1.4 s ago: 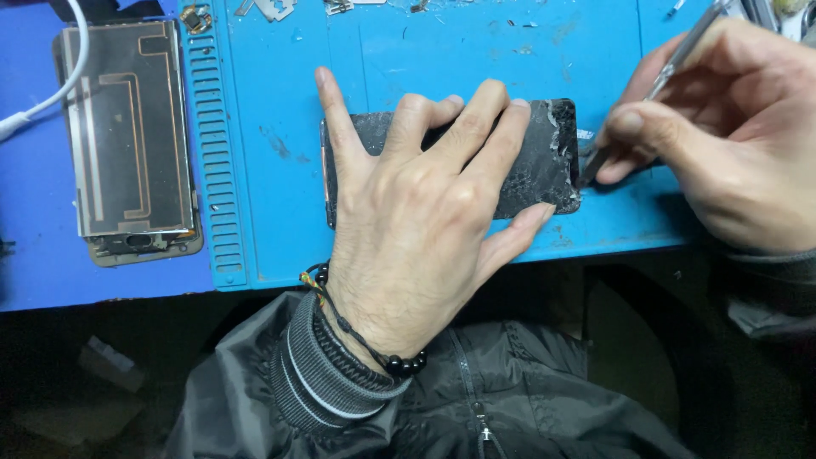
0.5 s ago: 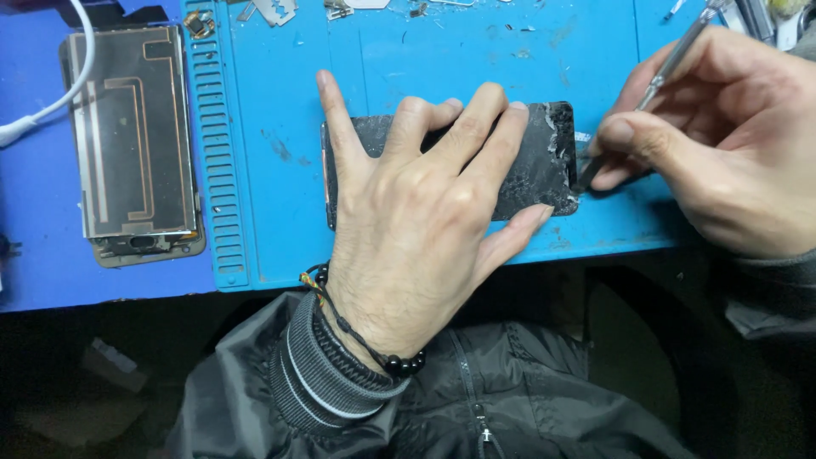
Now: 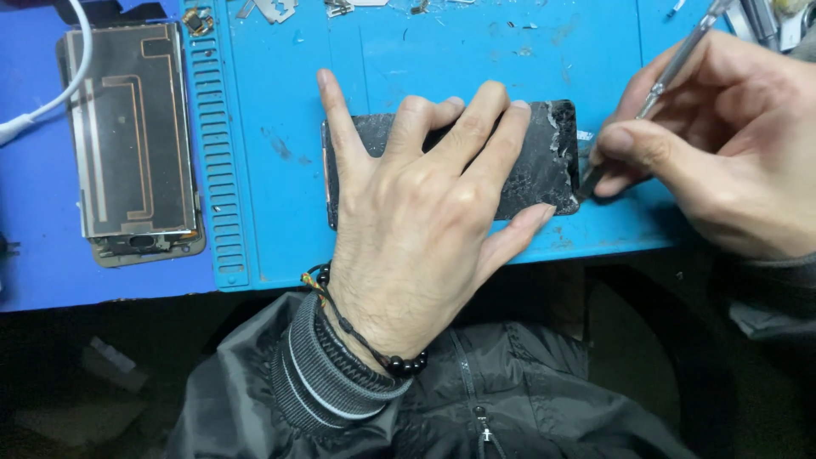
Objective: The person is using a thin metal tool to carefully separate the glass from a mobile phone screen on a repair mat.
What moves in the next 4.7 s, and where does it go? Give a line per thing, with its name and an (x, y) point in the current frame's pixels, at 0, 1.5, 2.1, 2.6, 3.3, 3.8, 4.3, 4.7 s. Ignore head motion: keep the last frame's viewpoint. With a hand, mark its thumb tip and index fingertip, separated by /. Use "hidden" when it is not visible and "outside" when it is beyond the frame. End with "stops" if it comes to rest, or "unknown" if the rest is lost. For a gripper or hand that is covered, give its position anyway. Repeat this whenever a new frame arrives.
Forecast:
thin metal pry tool: (657, 91) (657, 91) (657, 83) (647, 57) (634, 76) (637, 72) (639, 75) (635, 82)
right hand: (606, 135)/(630, 110) (611, 133)/(628, 111) (609, 122)/(629, 101) (610, 96)/(629, 49) (600, 121)/(628, 99) (599, 118)/(626, 93) (602, 120)/(641, 96) (599, 128)/(629, 106)

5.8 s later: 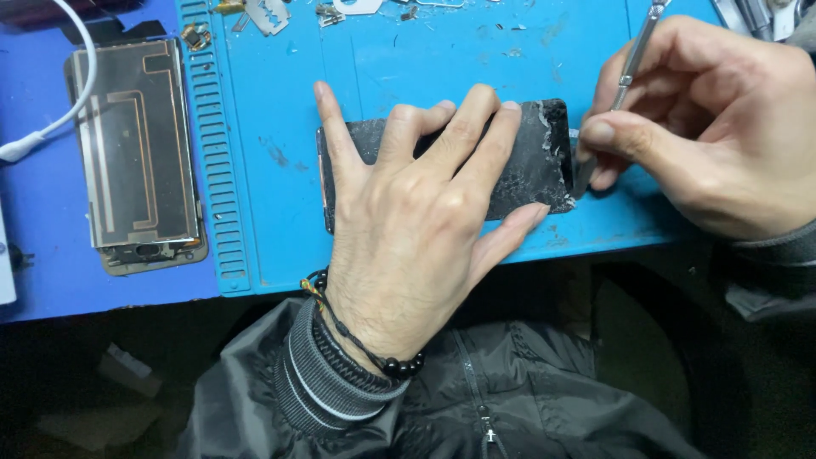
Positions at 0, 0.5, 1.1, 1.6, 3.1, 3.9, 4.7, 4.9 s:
thin metal pry tool: (625, 80) (622, 80) (626, 81) (625, 86) (625, 85) (643, 67) (647, 88) (745, 99)
right hand: (592, 129)/(616, 101) (587, 130)/(616, 101) (588, 130)/(616, 101) (589, 135)/(624, 110) (586, 134)/(611, 103) (593, 115)/(623, 81) (598, 133)/(621, 100) (681, 118)/(680, 105)

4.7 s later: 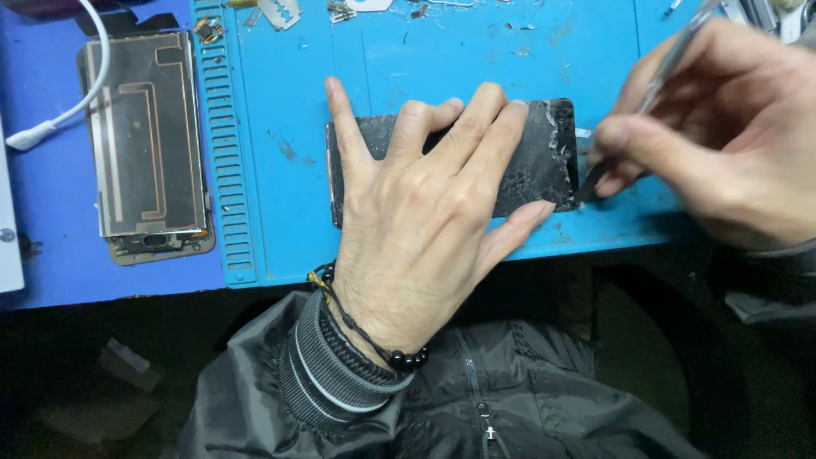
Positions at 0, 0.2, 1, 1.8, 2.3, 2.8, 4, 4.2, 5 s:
thin metal pry tool: (655, 87) (751, 100) (732, 116) (728, 113) (710, 119) (712, 123) (696, 128) (703, 119) (712, 116)
right hand: (605, 131)/(629, 99) (688, 118)/(686, 106) (666, 131)/(703, 95) (652, 143)/(692, 103) (648, 138)/(689, 99) (646, 138)/(690, 98) (633, 150)/(677, 113) (638, 141)/(677, 110) (650, 136)/(689, 100)

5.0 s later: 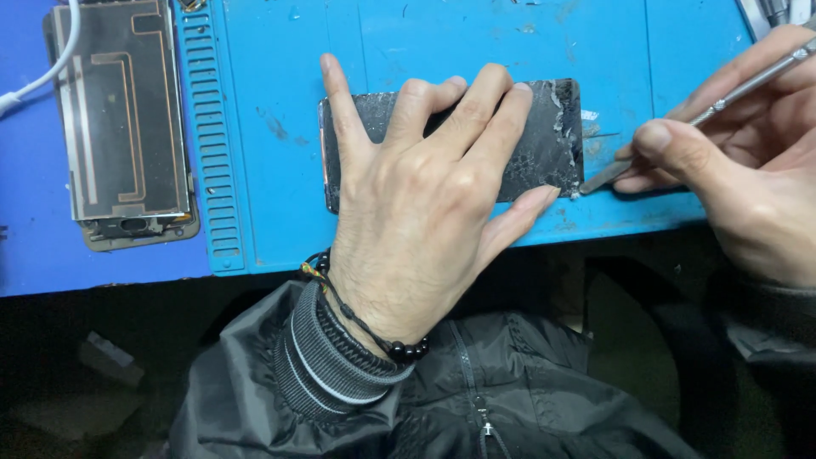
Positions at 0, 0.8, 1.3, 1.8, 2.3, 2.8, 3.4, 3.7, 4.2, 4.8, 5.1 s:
thin metal pry tool: (719, 106) (711, 112) (702, 112) (710, 109) (713, 108) (701, 115) (702, 118) (699, 117) (785, 97) (780, 186) (791, 303)
left hand: (551, 188)/(521, 84) (547, 189)/(519, 85) (546, 187)/(521, 82) (549, 187)/(517, 85) (550, 190)/(519, 87) (549, 190)/(522, 86) (548, 192)/(521, 84) (549, 192)/(518, 86) (553, 189)/(519, 84) (547, 186)/(515, 99) (531, 179)/(500, 5)
right hand: (655, 126)/(696, 90) (646, 133)/(686, 105) (639, 134)/(683, 97) (648, 130)/(688, 98) (648, 126)/(688, 94) (637, 139)/(682, 106) (637, 139)/(676, 108) (633, 139)/(669, 109) (766, 103)/(704, 113) (689, 187)/(704, 173) (661, 233)/(730, 233)

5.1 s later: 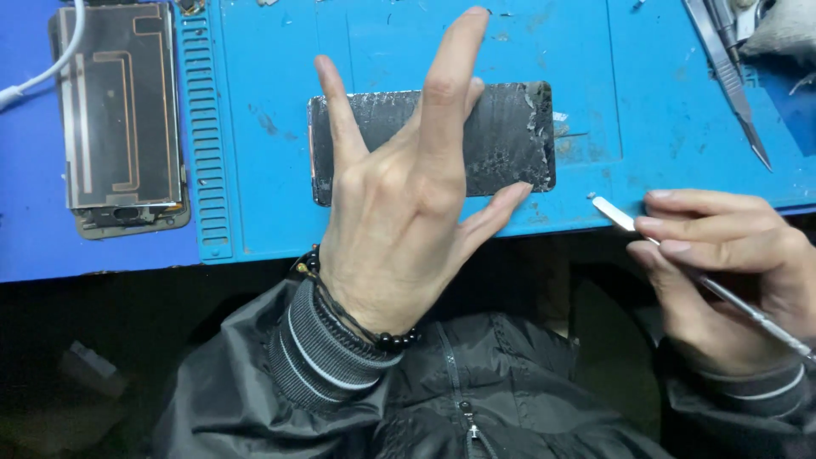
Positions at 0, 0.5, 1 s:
thin metal pry tool: (752, 312) (727, 275) (700, 281)
left hand: (510, 186)/(466, 29) (524, 182)/(528, 28) (518, 136)/(530, 137)
right hand: (636, 243)/(697, 244) (605, 204)/(668, 212) (595, 224)/(644, 232)

